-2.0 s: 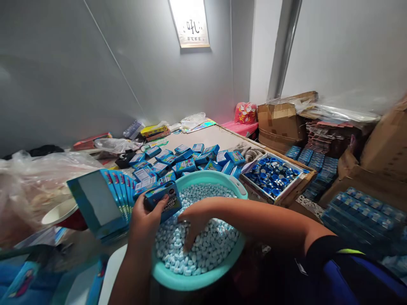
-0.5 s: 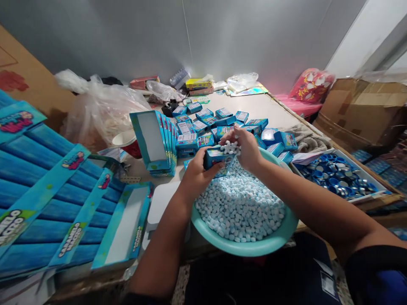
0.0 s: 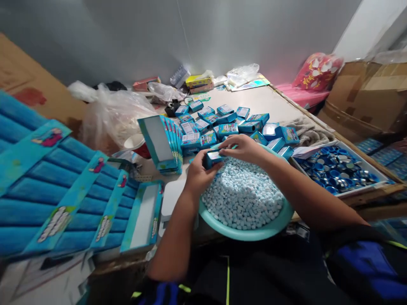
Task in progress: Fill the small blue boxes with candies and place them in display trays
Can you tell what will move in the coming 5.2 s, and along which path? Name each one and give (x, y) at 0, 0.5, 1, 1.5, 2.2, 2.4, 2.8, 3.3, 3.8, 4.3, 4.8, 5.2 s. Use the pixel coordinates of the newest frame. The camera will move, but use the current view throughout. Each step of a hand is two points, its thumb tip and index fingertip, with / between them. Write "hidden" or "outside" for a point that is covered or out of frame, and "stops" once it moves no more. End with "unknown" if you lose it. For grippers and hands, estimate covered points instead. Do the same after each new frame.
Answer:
small blue candy box: (214, 159) (216, 166) (148, 196) (163, 191) (163, 191) (163, 191) (163, 191) (167, 184) (228, 174) (235, 174) (222, 173) (222, 175)
left hand: (223, 166)/(215, 154) (224, 171)/(217, 157) (162, 197)/(151, 188) (162, 204)/(150, 196) (180, 250)/(182, 250) (172, 245)/(173, 242) (210, 190)/(203, 183) (184, 188)/(167, 184) (235, 185)/(228, 170) (237, 186)/(232, 170) (230, 181)/(221, 167) (231, 183)/(222, 169)
right hand: (220, 155)/(218, 154) (231, 160)/(226, 158) (233, 177)/(229, 180) (238, 198)/(230, 192) (248, 191)/(244, 185) (249, 190)/(246, 186) (249, 212)/(246, 193) (250, 198)/(248, 199) (246, 145)/(251, 149) (250, 143)/(248, 160) (231, 166)/(225, 167) (231, 167)/(230, 171)

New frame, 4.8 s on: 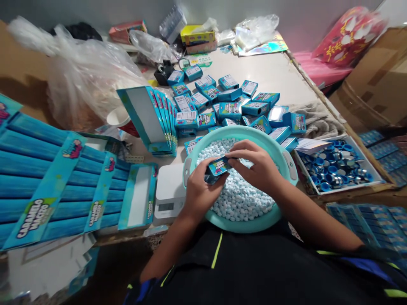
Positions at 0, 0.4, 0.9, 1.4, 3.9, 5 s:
small blue candy box: (219, 168) (219, 168) (148, 170) (163, 179) (163, 179) (188, 177)
left hand: (227, 174)/(219, 159) (227, 176)/(219, 160) (166, 175)/(138, 167) (159, 194)/(137, 169) (161, 188)/(129, 182) (176, 178)/(190, 166)
right hand: (230, 161)/(224, 161) (230, 162)/(228, 166) (231, 177)/(226, 171) (231, 184)/(229, 183) (240, 176)/(234, 179) unknown

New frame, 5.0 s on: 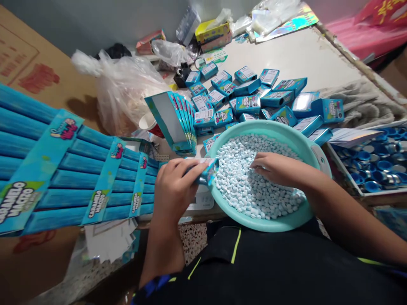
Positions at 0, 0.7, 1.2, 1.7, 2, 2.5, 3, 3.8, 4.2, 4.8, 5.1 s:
small blue candy box: (207, 172) (188, 174) (190, 176) (190, 176) (190, 176) (162, 171) (151, 170) (152, 174) (147, 171) stops
small blue candy box: (203, 118) (203, 118) (203, 118) (203, 118) (203, 118) (203, 118) (203, 118) (203, 118) (203, 118) (197, 118) (202, 129)
left hand: (196, 173)/(209, 162) (197, 178)/(186, 166) (160, 187)/(153, 176) (180, 211)/(179, 209) (182, 212)/(182, 211) (180, 214)/(182, 209) (176, 214)/(179, 212) (175, 211)/(178, 209) (174, 207)/(176, 201) (173, 205)/(171, 201) (173, 211)/(173, 208)

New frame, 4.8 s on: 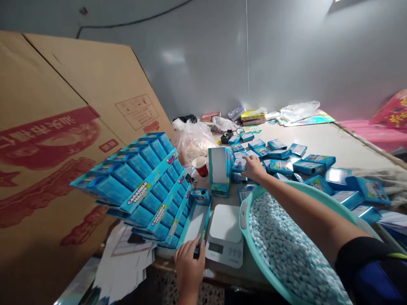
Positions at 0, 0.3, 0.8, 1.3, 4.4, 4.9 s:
small blue candy box: (240, 166) (252, 175) (267, 206) (268, 197) hidden hidden
left hand: (203, 242)/(201, 238) (206, 248)/(209, 243) (272, 202)/(263, 194) (275, 198)/(264, 190) unknown
right hand: (243, 173)/(242, 158) (257, 186)/(248, 161) (285, 219)/(284, 194) (267, 249)/(264, 215) unknown

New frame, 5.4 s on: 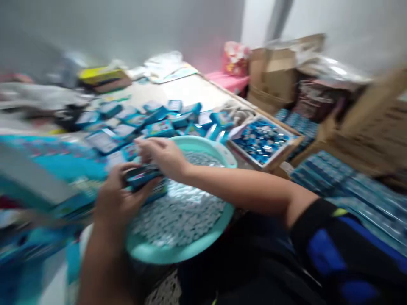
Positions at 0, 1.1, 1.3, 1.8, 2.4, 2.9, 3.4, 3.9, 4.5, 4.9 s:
left hand: (156, 178)/(140, 168) (156, 186)/(149, 173) (156, 186)/(150, 173) (158, 186)/(151, 172) (157, 186)/(150, 173) (154, 189)/(146, 176) (145, 184)/(128, 175) (147, 184)/(132, 176) (149, 188)/(139, 179) (153, 194)/(146, 182)
right hand: (119, 133)/(137, 160) (110, 152)/(129, 174) (108, 152)/(128, 171) (107, 163)/(123, 163) (145, 163)/(134, 169) (151, 167)/(149, 167) (154, 209)/(170, 186) (162, 226)/(171, 205) (136, 176)/(146, 179) (119, 152)/(132, 159)

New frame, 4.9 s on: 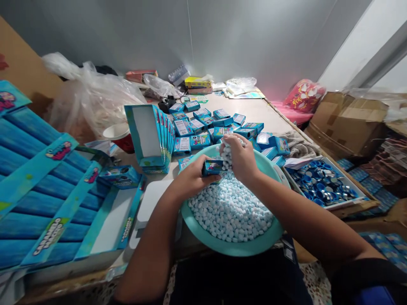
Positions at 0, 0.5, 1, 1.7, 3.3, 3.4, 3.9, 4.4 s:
small blue candy box: (214, 168) (212, 164) (215, 165) (210, 165) (205, 157) (204, 158) (205, 159) (219, 169)
left hand: (221, 176)/(216, 165) (221, 172)/(216, 158) (222, 173)/(217, 158) (219, 171)/(213, 158) (211, 159)/(200, 144) (211, 159)/(200, 145) (213, 162)/(203, 150) (223, 176)/(217, 161)
right hand: (223, 135)/(225, 143) (224, 137)/(225, 143) (225, 134)/(223, 142) (227, 157)/(218, 161) (220, 155)/(221, 159) (213, 174)/(220, 170) (219, 178)/(229, 179) (232, 130)/(233, 139)

